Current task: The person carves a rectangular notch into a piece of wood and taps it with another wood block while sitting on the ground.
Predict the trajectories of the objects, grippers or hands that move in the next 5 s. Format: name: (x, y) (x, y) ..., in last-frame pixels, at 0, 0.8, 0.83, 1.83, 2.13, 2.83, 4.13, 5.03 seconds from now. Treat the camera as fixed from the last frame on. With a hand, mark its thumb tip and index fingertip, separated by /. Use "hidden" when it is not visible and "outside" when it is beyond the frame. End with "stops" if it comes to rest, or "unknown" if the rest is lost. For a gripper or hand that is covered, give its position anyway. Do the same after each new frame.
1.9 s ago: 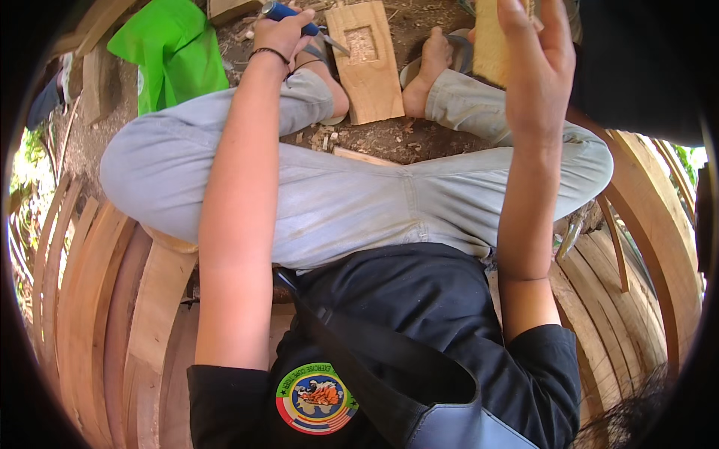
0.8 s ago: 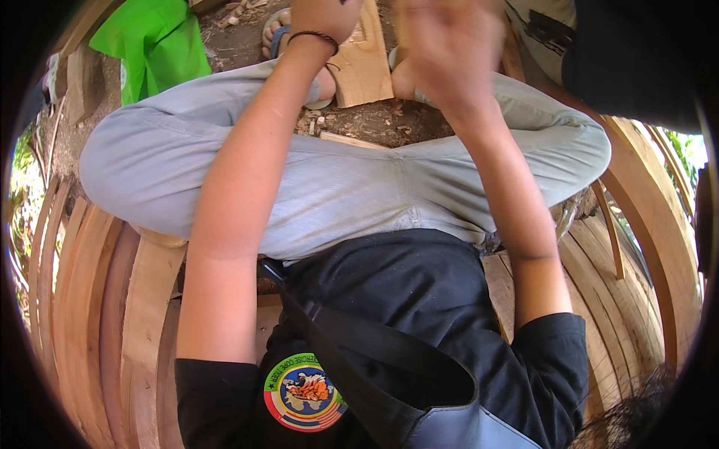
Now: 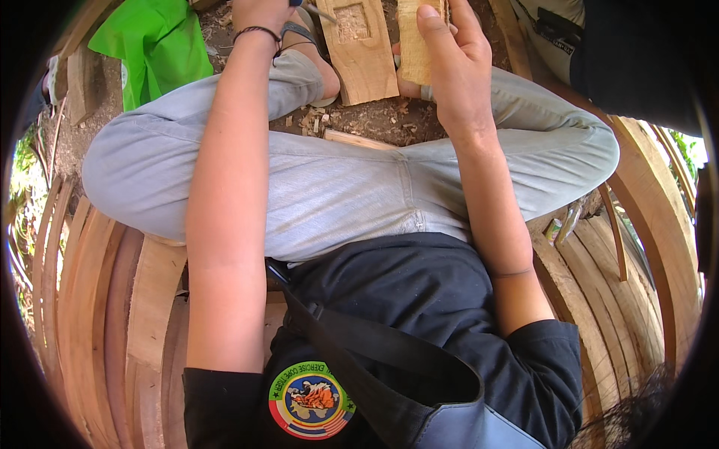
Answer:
wooden block used as a mallet: (416, 36) (408, 43) (408, 44) (407, 36) (346, 14) (404, 38) (400, 39) (354, 23)
right hand: (426, 7)/outside (412, 18)/outside (411, 18)/outside (408, 19)/outside (357, 9)/outside (408, 19)/outside (401, 29)/outside (353, 8)/outside

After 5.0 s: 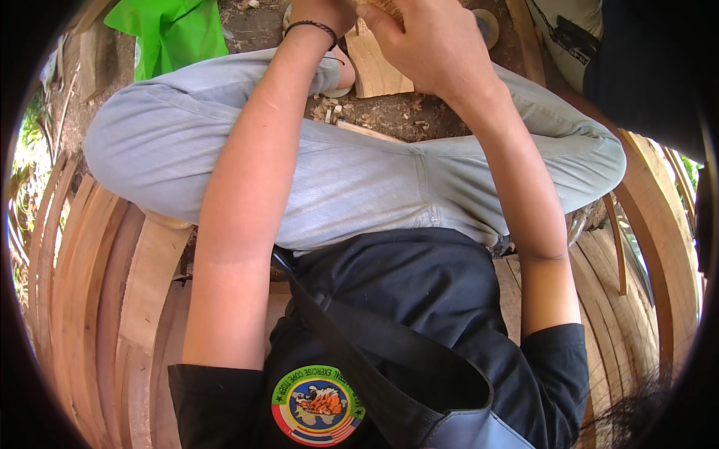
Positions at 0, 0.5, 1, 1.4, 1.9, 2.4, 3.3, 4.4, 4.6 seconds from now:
blue-handled chisel: hidden (338, 10) (335, 7) (349, 17) (351, 19) (353, 19) (360, 26) (336, 4) (322, 0)
wooden block used as a mallet: (382, 11) (415, 21) (427, 26) (423, 30) (420, 35) (417, 34) (421, 37) outside (437, 9)
left hand: outside outside outside outside outside outside outside (360, 5)/outside outside
right hand: outside outside (427, 22)/outside (422, 25)/outside (418, 28)/outside (415, 30)/(428, 2) (417, 29)/(431, 1) outside outside

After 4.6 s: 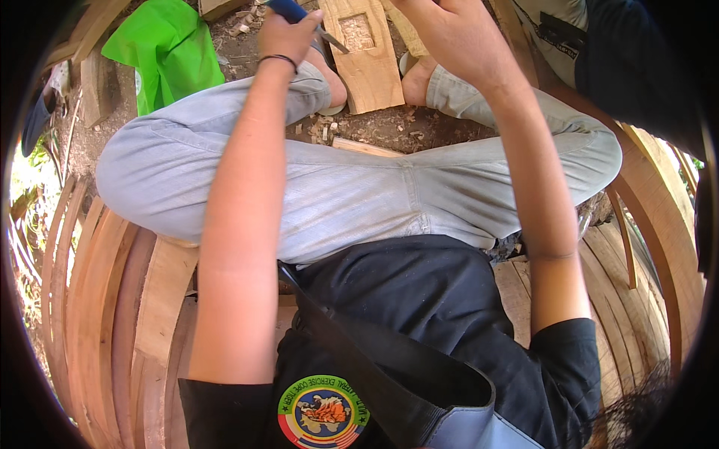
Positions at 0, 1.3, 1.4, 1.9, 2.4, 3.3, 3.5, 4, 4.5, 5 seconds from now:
blue-handled chisel: (306, 22) (337, 22) (338, 24) (340, 26) (341, 27) (344, 30) (341, 28) (343, 44) (337, 47) (357, 53)
wooden block used as a mallet: (407, 25) (430, 46) (430, 47) (426, 48) (422, 48) (370, 26) (365, 16) (476, 26) (406, 88) (367, 145)
left hand: (317, 13)/(300, 20) (356, 35)/(344, 34) (357, 33)/(344, 32) (357, 37)/(341, 33) (359, 38)/(342, 34) (358, 42)/(357, 22) (359, 42)/(350, 29) (363, 66)/(355, 45) (282, 17)/(268, 3) (270, 30)/(253, 27)
right hand: outside (434, 45)/(444, 16) (431, 46)/(442, 17) (427, 47)/(438, 17) (422, 50)/(432, 19) (367, 36)/outside (349, 39)/outside (451, 71)/(477, 28) (409, 97)/(414, 72) (326, 52)/(347, 54)

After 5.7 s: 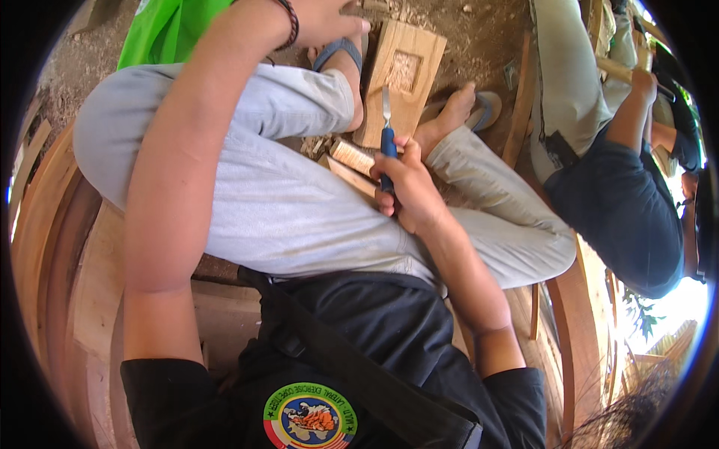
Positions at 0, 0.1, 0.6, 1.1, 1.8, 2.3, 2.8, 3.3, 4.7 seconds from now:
blue-handled chisel: (388, 137) (385, 138) (400, 142) (424, 128) (442, 103) (435, 115) (436, 119) (436, 95) (444, 113)
left hand: (358, 24)/(332, 15) (355, 20)/(329, 14) (355, 25)/(333, 17) (364, 24)/(342, 18) (362, 31)/(342, 20) outside outside outside (364, 6)/outside
right hand: (375, 160)/(391, 143) (373, 155)/(393, 138) (392, 179)/(401, 148) (426, 148)/(432, 140) (452, 113)/(456, 102) (439, 117)/(445, 113) (447, 113)/(442, 138) (452, 105)/(447, 112) (450, 115)/(453, 133)

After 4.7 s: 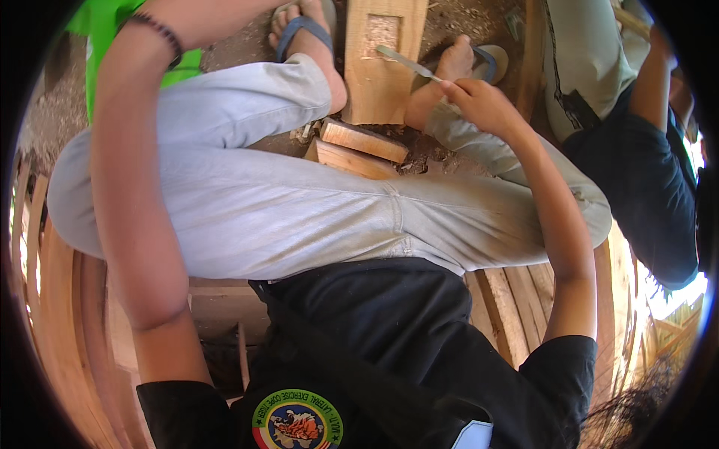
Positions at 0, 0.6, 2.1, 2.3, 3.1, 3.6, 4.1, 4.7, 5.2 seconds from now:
blue-handled chisel: (431, 76) (414, 78) (412, 72) (414, 54) (432, 61) (417, 81) (430, 63) (419, 89) (429, 68)
left hand: outside outside outside outside outside (292, 2)/outside (284, 5)/outside (275, 20)/(251, 4) (281, 19)/(256, 7)
right hand: (438, 79)/(446, 96) (425, 83)/(441, 99) (411, 61)/(432, 95) (418, 66)/(443, 69) (427, 81)/(452, 57) (420, 89)/(442, 61) (417, 78)/(437, 79) (413, 100)/(427, 95) (416, 90)/(429, 87)

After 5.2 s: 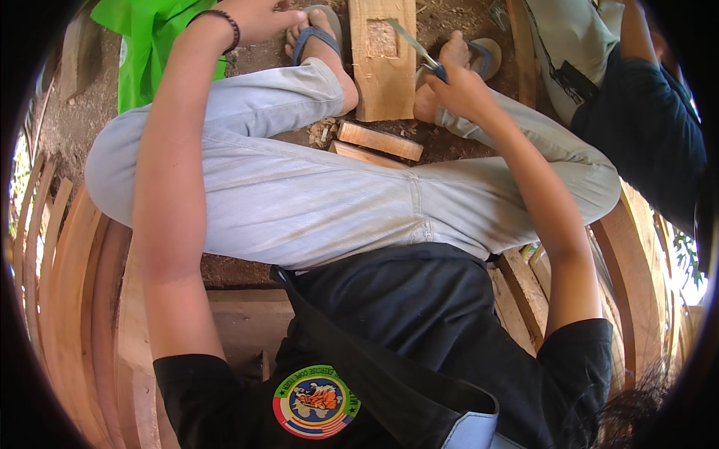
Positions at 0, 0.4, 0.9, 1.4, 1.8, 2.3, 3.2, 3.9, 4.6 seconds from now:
blue-handled chisel: (434, 65) (422, 82) (438, 70) (427, 76) (404, 91) (429, 70) (418, 80) (438, 70) (435, 77)
left hand: (304, 19)/(283, 12) (306, 20)/(286, 14) (307, 22)/(286, 15) (314, 19)/(295, 15) (319, 21)/(298, 13) (313, 22)/(294, 17) (324, 30)/(306, 21) (333, 36)/(320, 27) (327, 42)/(311, 32)
right hand: (423, 85)/(436, 84) (420, 95)/(436, 96) (442, 78)/(452, 70) (431, 86)/(442, 83) (411, 73)/(402, 101) (437, 78)/(440, 72) (425, 83)/(423, 91) (438, 74)/(444, 72) (439, 83)/(441, 82)

